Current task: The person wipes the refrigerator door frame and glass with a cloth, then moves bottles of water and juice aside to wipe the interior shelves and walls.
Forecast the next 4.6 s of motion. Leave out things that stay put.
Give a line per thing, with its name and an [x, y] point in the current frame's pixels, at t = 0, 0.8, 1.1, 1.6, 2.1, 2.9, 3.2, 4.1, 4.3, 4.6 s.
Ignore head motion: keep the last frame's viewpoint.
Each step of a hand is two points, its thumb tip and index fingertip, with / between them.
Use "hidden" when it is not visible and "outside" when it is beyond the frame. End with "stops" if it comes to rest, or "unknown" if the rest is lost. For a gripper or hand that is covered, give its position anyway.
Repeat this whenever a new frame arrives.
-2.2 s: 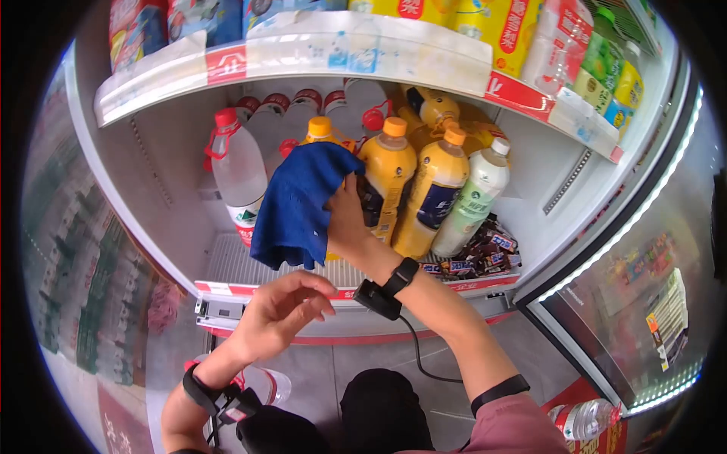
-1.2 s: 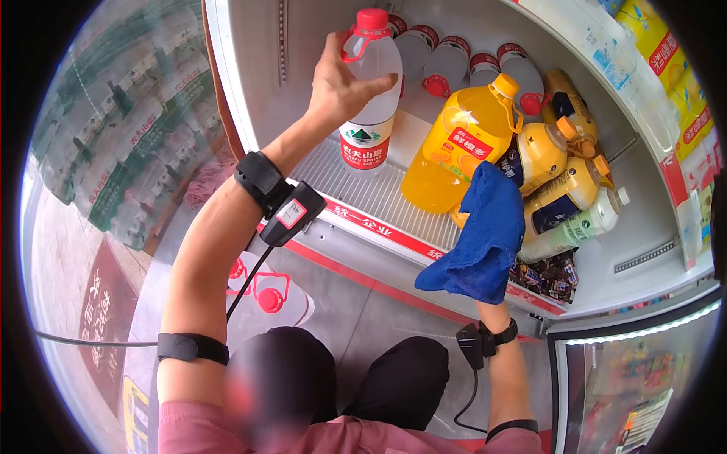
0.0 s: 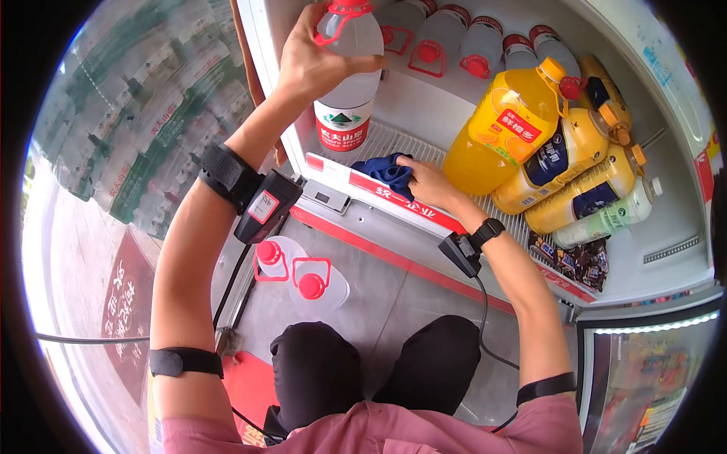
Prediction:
blue cleaning cloth: [386, 174] [498, 317] [530, 292] [518, 279] [519, 277] [518, 279] [518, 277] [453, 197] [389, 123] [343, 126]
clear water bottle with red cap: [346, 77] [372, 98] [433, 203] [431, 299] [417, 318] [403, 320] [391, 316] stops
left hand: [384, 65]/[342, 11] [387, 63]/[344, 7] [478, 235]/[469, 96] [450, 338]/[478, 281] [427, 339]/[448, 306] [387, 337]/[420, 300] [384, 235]/[358, 212] [345, 339]/[358, 315] [340, 366]/[346, 338] [308, 352]/[315, 327]
right hand: [398, 176]/[395, 159] [511, 313]/[502, 307] [557, 273]/[535, 274] [535, 253]/[523, 256] [536, 253]/[527, 256] [534, 252]/[522, 255] [533, 251]/[521, 254] [476, 197]/[473, 165] [405, 115]/[406, 88] [340, 136]/[335, 125]

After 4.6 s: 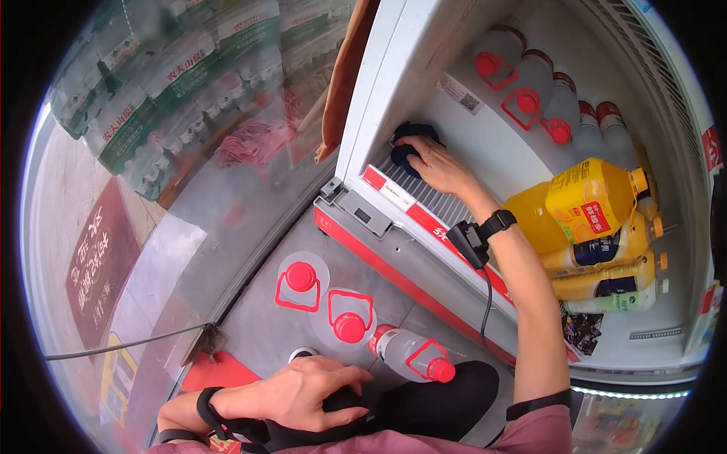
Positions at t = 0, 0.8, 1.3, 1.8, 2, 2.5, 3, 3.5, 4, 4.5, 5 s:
blue cleaning cloth: [413, 145] [416, 45] outside [435, 108] outside [487, 61] [411, 157] [444, 193] [532, 133] [483, 108] [460, 98]
left hand: [360, 414]/[365, 384] [352, 410]/[363, 387] [345, 420]/[344, 376] [362, 426]/[363, 392] [355, 424]/[358, 391] [353, 428]/[357, 393] [371, 423]/[378, 391] [368, 415]/[374, 386] [353, 400]/[362, 372] [348, 400]/[357, 371] [347, 409]/[358, 383]
right hand: [409, 156]/[403, 141] [404, 25]/outside unknown

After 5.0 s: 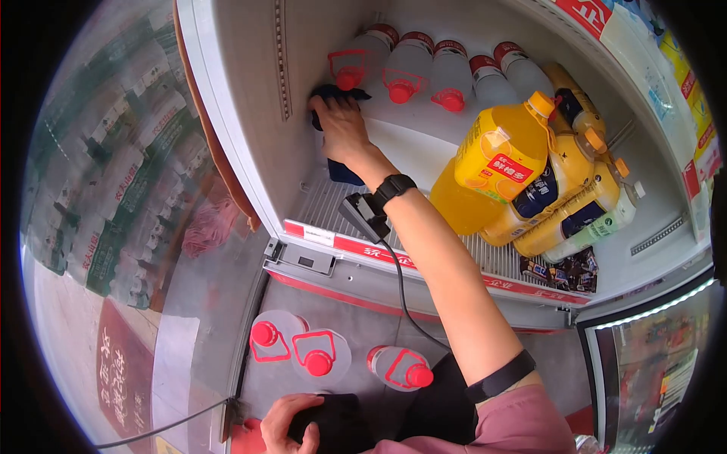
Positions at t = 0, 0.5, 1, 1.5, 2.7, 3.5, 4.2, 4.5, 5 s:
blue cleaning cloth: [338, 119] [424, 136] [510, 307] [540, 334] [418, 199] [529, 329] [538, 266] [469, 222] [516, 201]
large orange juice bottle: [494, 165] [494, 165] [494, 165] [485, 164] [326, 142] [310, 130] stops
yellow milk tea bottle with navy label: [545, 188] [545, 188] [545, 188] [545, 188] [545, 188] [546, 184] [402, 151] [405, 149] [401, 156]
left hand: [317, 427]/[318, 403] [337, 417]/[342, 400] [516, 168]/[516, 128] [548, 114]/[533, 94] [320, 57]/[326, 33] [595, 193]/[575, 135] [468, 128]/[427, 76] [457, 115]/[434, 31] [455, 125]/[460, 88]
right hand: [331, 141]/[321, 107] [409, 146]/[410, 129] [521, 315]/[525, 302] [550, 341]/[560, 314] [416, 209]/[412, 185] [547, 318]/[539, 307] [549, 263]/[544, 248] [471, 238]/[464, 217] [525, 193]/[535, 176]

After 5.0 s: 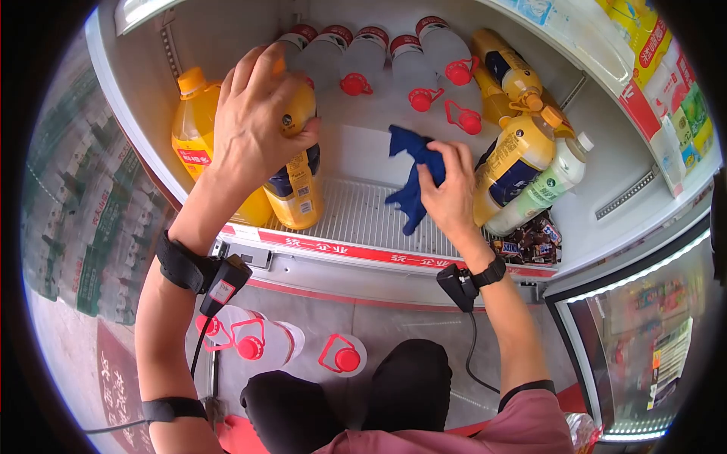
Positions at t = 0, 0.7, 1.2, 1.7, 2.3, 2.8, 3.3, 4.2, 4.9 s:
blue cleaning cloth: [415, 176] [390, 131] [339, 116] [447, 136] [491, 298] [498, 299] [432, 201] [472, 305] [456, 282]
yellow milk tea bottle with navy label: [512, 166] [512, 166] [512, 166] [512, 166] [507, 165] [408, 147] [361, 140] [344, 141] [344, 141]
left hand: [304, 115]/[299, 79] [285, 121]/[300, 77] [290, 124]/[299, 79] [291, 124]/[301, 80] [541, 184]/[515, 121] [456, 167]/[422, 109] [397, 155]/[365, 80] [405, 267]/[410, 250] [409, 266]/[411, 253]
right hand: [425, 166]/[433, 146] [390, 128]/[397, 112] [309, 123]/[309, 100] [434, 153]/[451, 132] [501, 294]/[492, 288] [511, 291]/[502, 281] [427, 217]/[422, 197] [489, 305]/[479, 294] [444, 288]/[448, 277]

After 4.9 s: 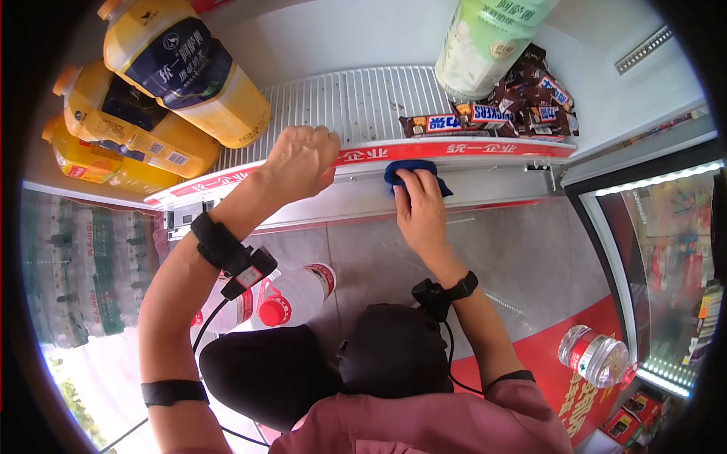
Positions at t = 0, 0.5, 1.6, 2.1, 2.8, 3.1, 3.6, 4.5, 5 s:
blue cleaning cloth: [413, 177] [486, 204] [556, 148] [480, 78] [323, 4] [466, 11] [362, 95] outside [543, 20]
white bottle with pale green label: [491, 36] [491, 36] [491, 36] outside [251, 11] stops
left hand: [332, 170]/[327, 152] [323, 160]/[322, 154] [321, 163]/[321, 157] [295, 193]/[299, 161] [257, 177]/[263, 168] [260, 171]/[269, 163] [264, 170]/[274, 160] [270, 172]/[277, 165] [273, 172]/[277, 167]
right hand: [398, 189]/[400, 173] [525, 196]/[510, 182] [583, 123]/[585, 105] outside [250, 35]/outside [421, 29]/[428, 10] [370, 125]/[348, 118] outside [544, 9]/[549, 3]

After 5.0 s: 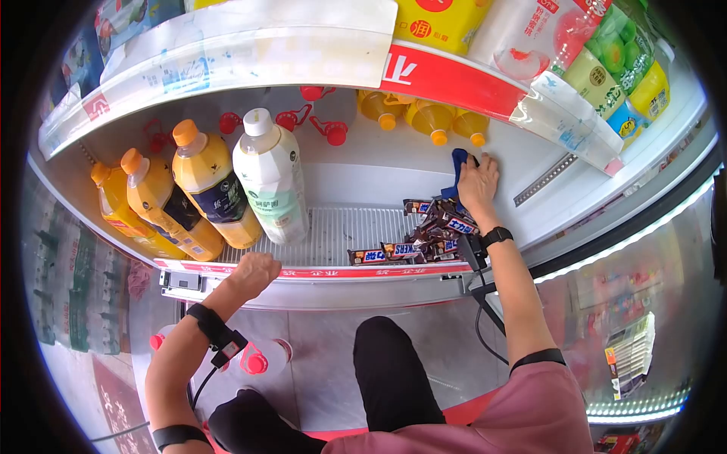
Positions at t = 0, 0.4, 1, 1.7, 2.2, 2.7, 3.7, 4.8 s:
blue cleaning cloth: [460, 173] [394, 157] [481, 170] [448, 166] [471, 178] [579, 230] [477, 279] [509, 239]
right hand: [462, 164]/[469, 156] [376, 158]/[377, 141] [480, 165]/[486, 166] [413, 172]/[423, 156] [458, 171]/[461, 160] [625, 242]/[616, 218] [467, 298]/[466, 284] [502, 256]/[506, 225]

